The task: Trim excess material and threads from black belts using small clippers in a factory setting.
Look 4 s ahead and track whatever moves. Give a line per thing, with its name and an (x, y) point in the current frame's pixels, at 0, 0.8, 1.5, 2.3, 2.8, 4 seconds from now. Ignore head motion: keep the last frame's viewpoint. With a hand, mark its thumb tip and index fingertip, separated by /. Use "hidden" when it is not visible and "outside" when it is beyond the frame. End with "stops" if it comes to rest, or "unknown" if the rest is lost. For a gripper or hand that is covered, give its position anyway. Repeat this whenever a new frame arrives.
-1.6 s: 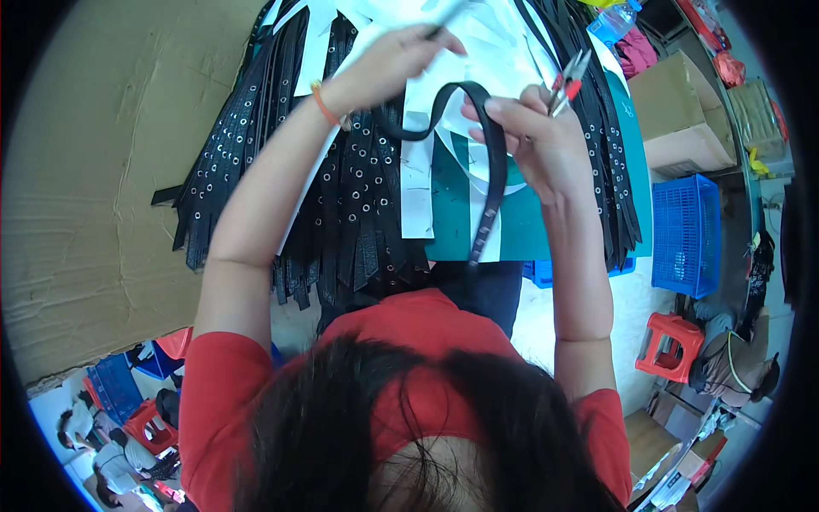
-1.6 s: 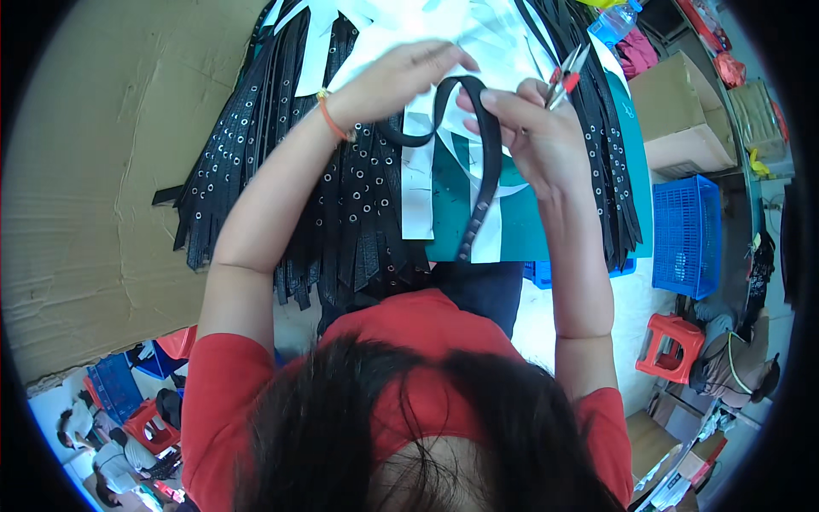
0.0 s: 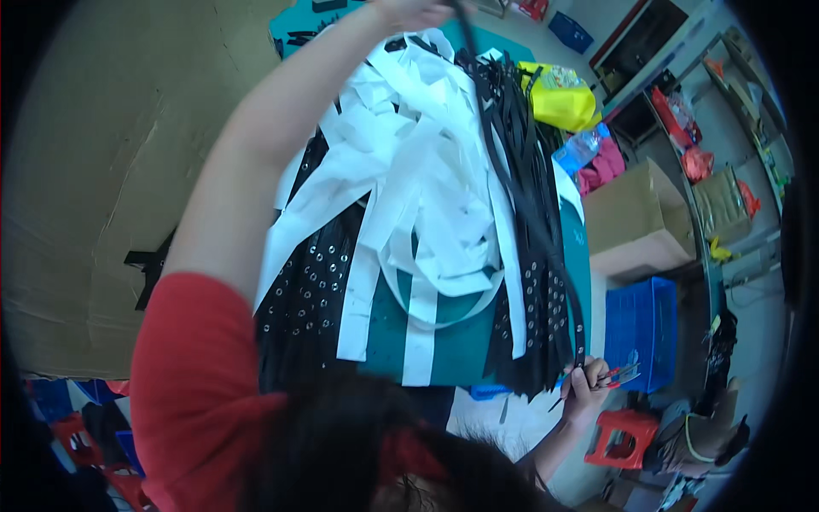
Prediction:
black belt with metal eyelets: hidden hidden (156, 228) (209, 248) (226, 249) (218, 239)
small red thread clippers: (617, 376) (483, 312) (264, 342) (276, 297) (294, 299) (285, 306)
left hand: (449, 3)/outside (176, 208)/(172, 206) (171, 242)/(179, 240) (185, 207)/(200, 184) (200, 197)/(217, 177) (214, 245)/(222, 206)
right hand: (575, 364)/(587, 375) (450, 297)/(454, 314) (236, 333)/(237, 319) (252, 315)/(242, 302) (269, 315)/(251, 296) (256, 324)/(249, 304)

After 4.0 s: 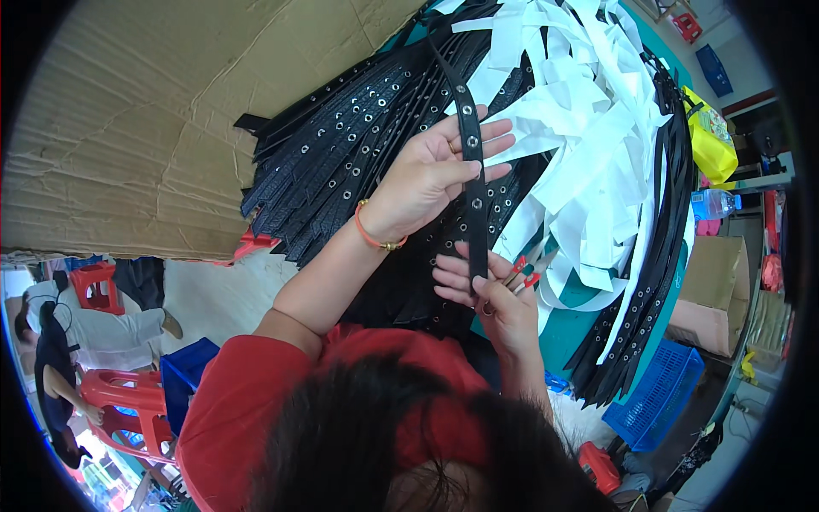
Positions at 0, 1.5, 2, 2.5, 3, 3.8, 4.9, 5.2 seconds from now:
black belt with metal eyelets: (472, 154) (507, 200) (516, 223) (514, 217) (527, 274) (527, 287) (520, 336) (527, 343)
small red thread clippers: (526, 273) (546, 362) (547, 355) (548, 346) (549, 334) (528, 365) (613, 322) (610, 326)
left hand: (484, 164)/(494, 114) (508, 154)/(519, 122) (514, 135)/(523, 108) (524, 131)/(531, 101) (549, 204)/(558, 157) (579, 213)/(595, 173) (593, 275)/(585, 278) (597, 287)/(589, 291)
right hand: (479, 280)/(463, 245) (512, 372)/(498, 351) (517, 421)/(509, 408) (537, 428)/(533, 418) (518, 310)/(504, 308) (505, 353)/(494, 347) (603, 330)/(628, 335) (598, 332)/(624, 341)

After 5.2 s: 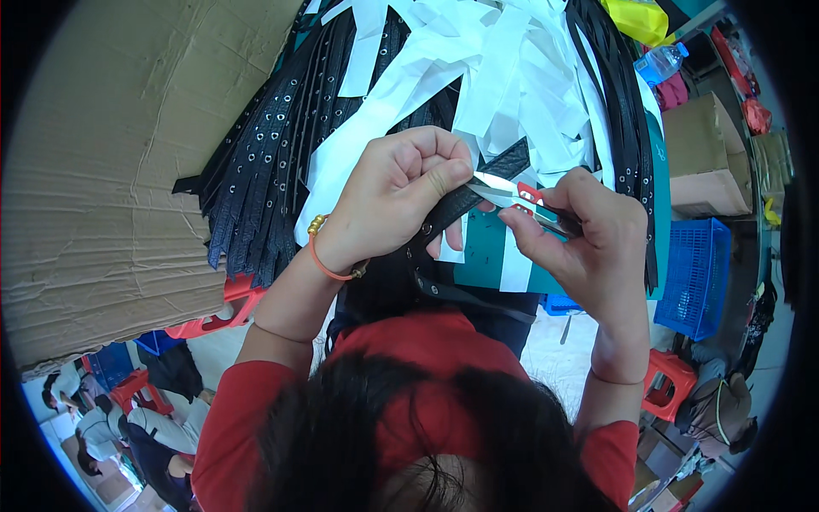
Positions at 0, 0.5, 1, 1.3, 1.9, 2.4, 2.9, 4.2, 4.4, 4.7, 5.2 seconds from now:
black belt with metal eyelets: (416, 260) (421, 251) (427, 237) (424, 244) (415, 244) (423, 235) (423, 246) (453, 247) (452, 239) (455, 241) (447, 244)
small red thread clippers: (527, 202) (533, 185) (547, 198) (537, 204) (514, 193) (514, 183) (543, 130) (540, 116) (548, 119) (545, 118) (558, 186)
left hand: (469, 161)/(473, 173) (472, 156)/(477, 165) (476, 167)/(477, 161) (467, 154)/(472, 167) (448, 147)/(452, 170) (442, 142)/(449, 138) (460, 168)/(458, 162) (480, 185)/(477, 175) (450, 146)/(467, 149) (477, 177)/(481, 165) (487, 165)/(484, 163)
right hand: (515, 215)/(558, 212) (523, 204)/(555, 213) (538, 209)/(570, 211) (525, 222)/(571, 218) (502, 213)/(554, 207) (508, 196)/(541, 199) (513, 146)/(516, 147) (516, 132)/(516, 138) (522, 134)/(522, 140) (522, 132)/(520, 135) (548, 201)/(569, 196)

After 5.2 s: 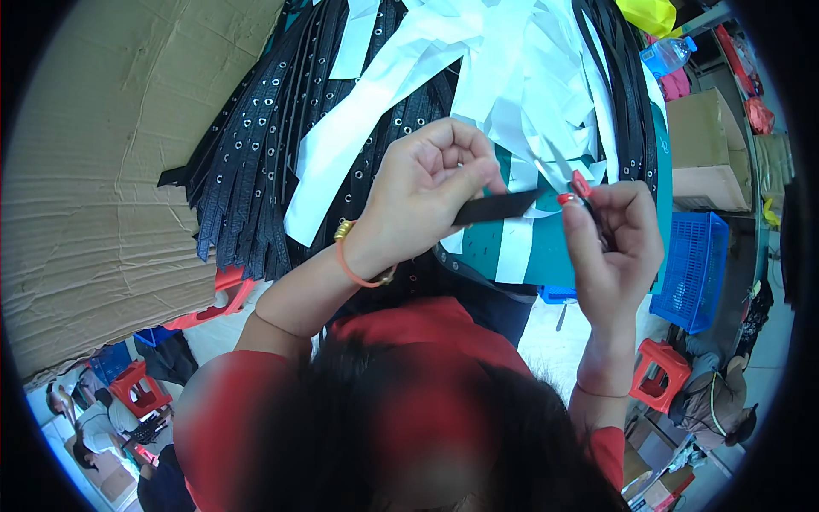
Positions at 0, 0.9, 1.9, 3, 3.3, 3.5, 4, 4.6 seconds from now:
black belt with metal eyelets: (445, 250) (466, 257) (505, 262) (504, 263) (516, 267) (514, 271) (501, 270) (494, 267)
small red thread clippers: (575, 188) (563, 162) (571, 245) (548, 225) (569, 225) (564, 229) (563, 230) (555, 228)
left hand: (493, 161)/(489, 157) (516, 186)/(515, 176) (518, 198)/(515, 179) (512, 180)/(514, 167) (521, 220)/(523, 166) (523, 236)/(527, 178) (512, 241)/(520, 175) (509, 239)/(521, 172)
right hand: (564, 206)/(586, 200) (550, 177)/(552, 182) (567, 266)/(597, 250) (546, 241)/(572, 241) (559, 243)/(588, 236) (557, 246)/(584, 235) (551, 242)/(580, 238) (545, 242)/(577, 240)

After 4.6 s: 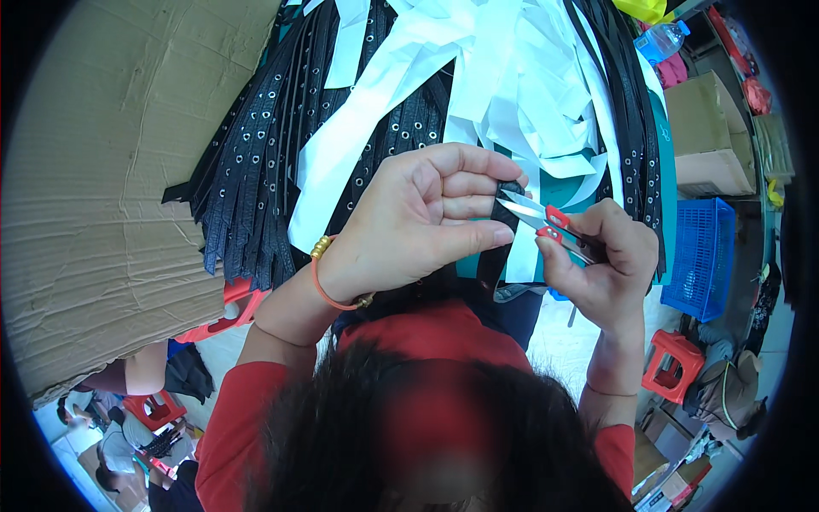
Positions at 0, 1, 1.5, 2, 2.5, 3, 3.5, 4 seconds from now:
black belt with metal eyelets: (490, 269) (488, 269) (505, 265) (472, 263) (468, 272) (476, 288) (496, 289) (488, 301)
small red thread clippers: (553, 225) (558, 208) (562, 185) (583, 168) (587, 201) (609, 255) (626, 268) (613, 272)
left hand: (504, 239)/(514, 169) (505, 195)/(503, 168) (511, 174)/(506, 138) (522, 207)/(527, 175) (527, 198)/(526, 195) (533, 226)/(543, 218) (557, 252)/(565, 247) (559, 250)/(553, 259)
right hand: (544, 240)/(577, 236) (521, 229)/(532, 217) (529, 197)/(532, 188) (557, 185)/(561, 200) (583, 223)/(587, 218) (602, 271)/(634, 263) (620, 284)/(653, 274) (613, 290)/(643, 277)

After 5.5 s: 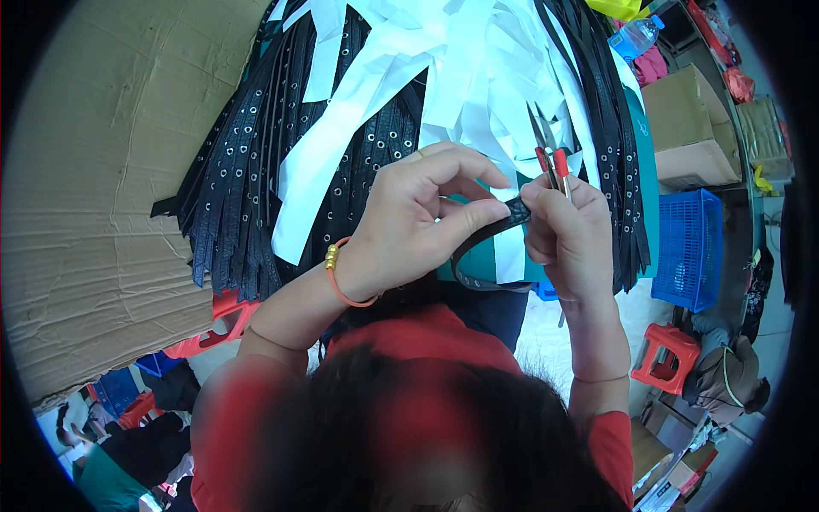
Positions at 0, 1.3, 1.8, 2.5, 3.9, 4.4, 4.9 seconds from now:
black belt with metal eyelets: (458, 256) (458, 260) (446, 266) (432, 278) (458, 228) (454, 221) (444, 250)
small red thread clippers: (553, 160) (579, 228) (580, 237) (598, 205) (535, 228) (525, 220) (578, 169)
left hand: (494, 206)/(503, 182) (502, 222)/(493, 163) (494, 229)/(499, 178) (490, 240)/(494, 187) (485, 244)/(479, 186) (479, 241)/(471, 174) (479, 204)/(477, 168)
right hand: (529, 190)/(534, 200) (567, 244)/(603, 235) (573, 256)/(609, 241) (597, 215)/(606, 226) (522, 245)/(556, 243) (513, 237)/(549, 236) (591, 176)/(568, 196)

